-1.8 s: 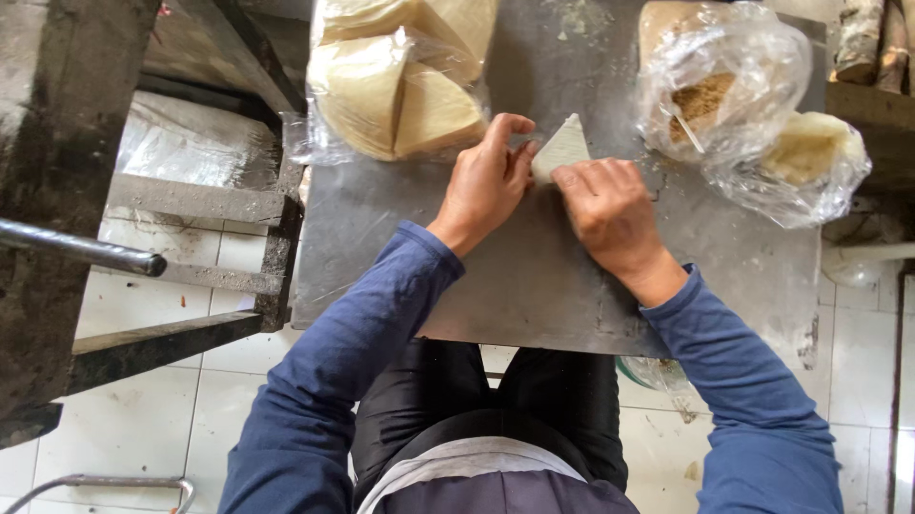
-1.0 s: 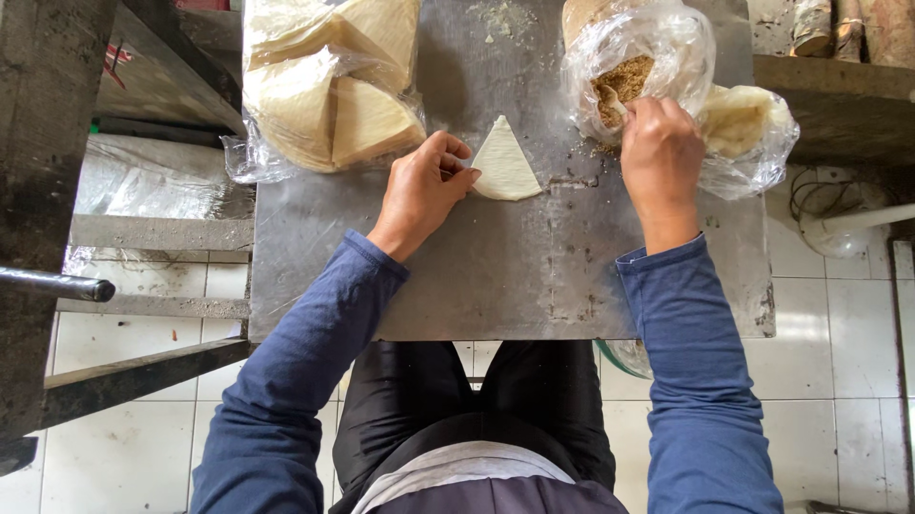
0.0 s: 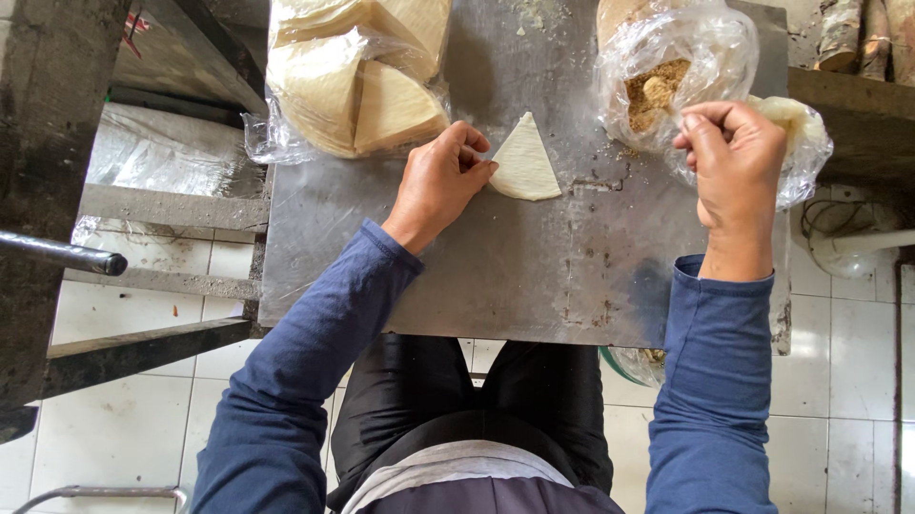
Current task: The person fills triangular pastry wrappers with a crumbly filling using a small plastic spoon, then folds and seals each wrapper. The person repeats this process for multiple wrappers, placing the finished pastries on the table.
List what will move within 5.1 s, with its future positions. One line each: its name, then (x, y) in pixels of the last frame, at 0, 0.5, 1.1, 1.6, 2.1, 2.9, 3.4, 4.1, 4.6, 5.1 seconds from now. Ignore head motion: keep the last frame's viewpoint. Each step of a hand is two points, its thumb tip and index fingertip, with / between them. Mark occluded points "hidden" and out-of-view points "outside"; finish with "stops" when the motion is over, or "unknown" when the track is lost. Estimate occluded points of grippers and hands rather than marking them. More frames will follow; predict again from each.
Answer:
triangular pastry wrapper: (525, 163) (523, 164) (521, 165) (521, 162) (525, 160) (527, 160) (526, 162) (521, 159) (521, 148) (521, 144)
small white plastic spoon: (669, 106) (540, 164) (548, 148) (644, 112) stops
left hand: (492, 166)/(481, 147) (491, 167)/(479, 150) (489, 167)/(480, 149) (490, 158)/(484, 146) (506, 175)/(501, 156) (501, 181)/(506, 168) (503, 185)/(514, 174) (503, 176)/(508, 157) (501, 189)/(512, 174) (510, 181)/(510, 167)
right hand: (686, 117)/(681, 111) (559, 168)/(558, 163) (579, 163)/(578, 152) (650, 125)/(652, 116) (544, 195)/(549, 180) (554, 181)/(559, 174) (551, 187)/(551, 175) (534, 174)/(534, 158) (523, 190)/(523, 172) (521, 192)/(525, 173)

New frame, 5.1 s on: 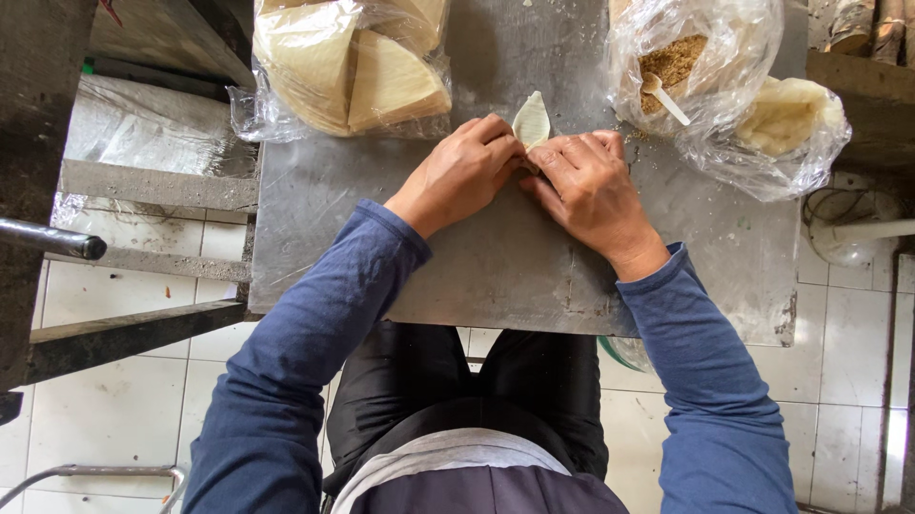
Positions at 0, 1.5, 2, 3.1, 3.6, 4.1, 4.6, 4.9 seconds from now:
triangular pastry wrapper: (530, 128) (527, 139) (526, 137) (521, 123) (516, 107) (822, 313) hidden hidden
left hand: (518, 167)/(518, 153) (511, 153)/(505, 145) (511, 142)/(503, 138) (492, 106)/(493, 75) (492, 104)/(491, 80) (489, 111)/(489, 90) (479, 102)/(480, 83) (325, 103)/(313, 83)
right hand: (529, 180)/(534, 159) (525, 163)/(528, 147) (525, 155)/(531, 139) (498, 153)/(529, 74) (527, 118)/(530, 97) (807, 316)/(807, 301) (693, 345)/(693, 346) (757, 353)/(768, 349)

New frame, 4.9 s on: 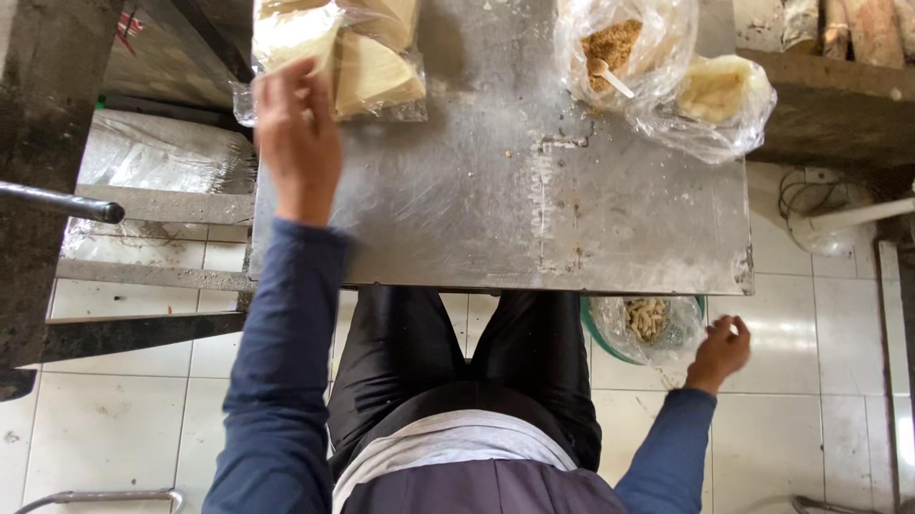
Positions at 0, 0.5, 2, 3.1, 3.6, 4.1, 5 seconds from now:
clear plastic bag of pastry wrappers: (343, 46) (331, 42) (326, 56) (335, 61) (341, 60) stops
left hand: (320, 79)/(310, 63) (272, 100)/(256, 105) (206, 158)/(243, 183) (363, 105)/(359, 92) (359, 104)/(366, 87) (372, 105)/(378, 89) (362, 92)/(364, 80)
right hand: (731, 310)/(742, 307) (554, 196)/(556, 174) (348, 155)/(352, 141) (380, 93)/(382, 82) (424, 63)/(425, 41) (489, 26)/(481, 28) (415, 99)/(430, 53)

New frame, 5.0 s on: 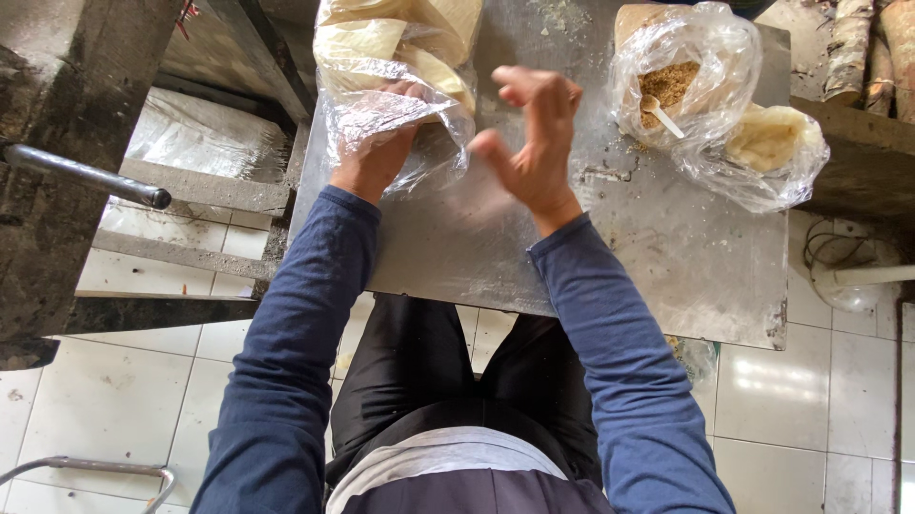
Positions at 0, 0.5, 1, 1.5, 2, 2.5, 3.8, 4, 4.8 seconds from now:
small stack of triangular wrappers: hidden hidden hidden hidden hidden hidden (436, 87) (439, 115) (423, 157)
left hand: (415, 108)/(418, 97) (417, 111)/(424, 89) (416, 121)/(432, 98) (418, 125)/(433, 102) (415, 126)/(432, 100) (413, 114)/(423, 90) (416, 128)/(436, 95) (416, 134)/(436, 104) (409, 154)/(380, 126)
right hand: (479, 130)/(498, 84) (481, 112)/(490, 106) (482, 125)/(480, 126) (484, 126)/(478, 125) (486, 125)/(480, 125) (486, 124)/(480, 122) (484, 126)/(476, 121) (482, 130)/(474, 120) (474, 135)/(468, 128)

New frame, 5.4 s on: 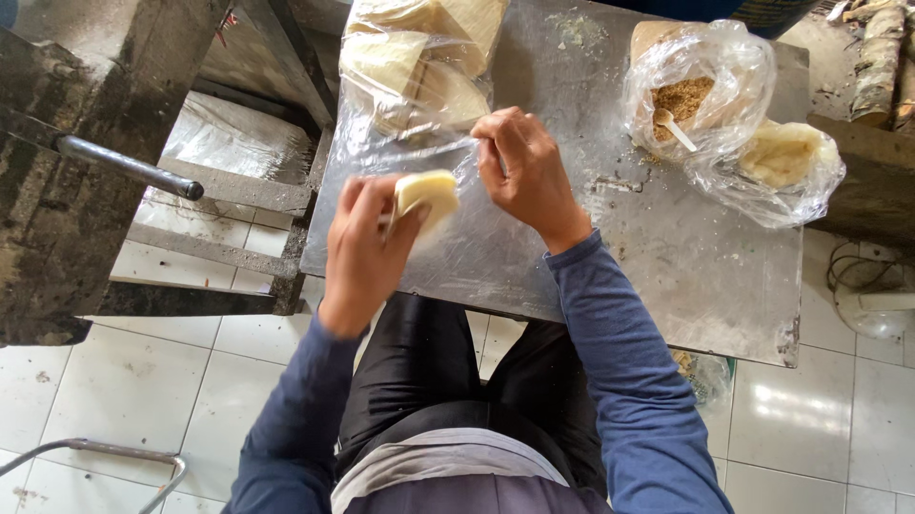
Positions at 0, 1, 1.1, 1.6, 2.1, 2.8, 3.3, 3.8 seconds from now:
small stack of triangular wrappers: (426, 197) (520, 228) (520, 228) (520, 228) (520, 228) (520, 228) (520, 228) (530, 229)
left hand: (422, 215)/(410, 189) (396, 151)/(311, 80) (391, 144)/(318, 88) (385, 152)/(341, 123) (366, 134)/(352, 130) (360, 109)/(359, 104) (336, 139)/(333, 112) (462, 170)/(467, 153)
right hand: (484, 145)/(481, 129) (441, 143)/(477, 112) (443, 146)/(470, 112) (462, 142)/(471, 106) (467, 121)/(467, 136) (491, 144)/(479, 138) (514, 125)/(507, 113) (528, 240)/(523, 196)

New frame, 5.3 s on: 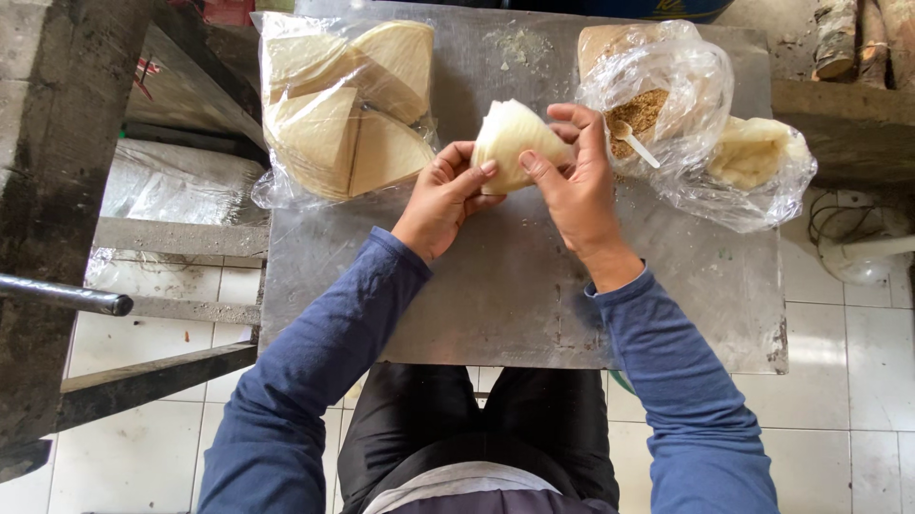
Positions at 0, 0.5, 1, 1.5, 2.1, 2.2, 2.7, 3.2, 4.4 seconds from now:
small stack of triangular wrappers: (516, 146) (497, 152) (489, 158) (485, 158) (487, 166) (482, 165) (476, 162) (473, 155) (462, 145)
triangular pastry wrapper: hidden hidden hidden hidden (509, 171) (514, 160) (540, 107) (487, 47) (484, 78)
left hand: (487, 162)/(491, 150) (485, 168)/(491, 154) (488, 169)/(485, 163) (492, 174)/(487, 164) (489, 172)/(487, 160) (485, 169)/(482, 159) (467, 158)/(466, 151) (465, 154)/(462, 145) (446, 149)/(464, 138)
right hand: (523, 155)/(552, 111) (512, 171)/(512, 154) (508, 176)/(510, 163) (505, 176)/(507, 172) (515, 162)/(517, 162) (508, 171)/(510, 165) (558, 87)/(556, 82) (492, 72)/(488, 65) (480, 163)/(480, 135)

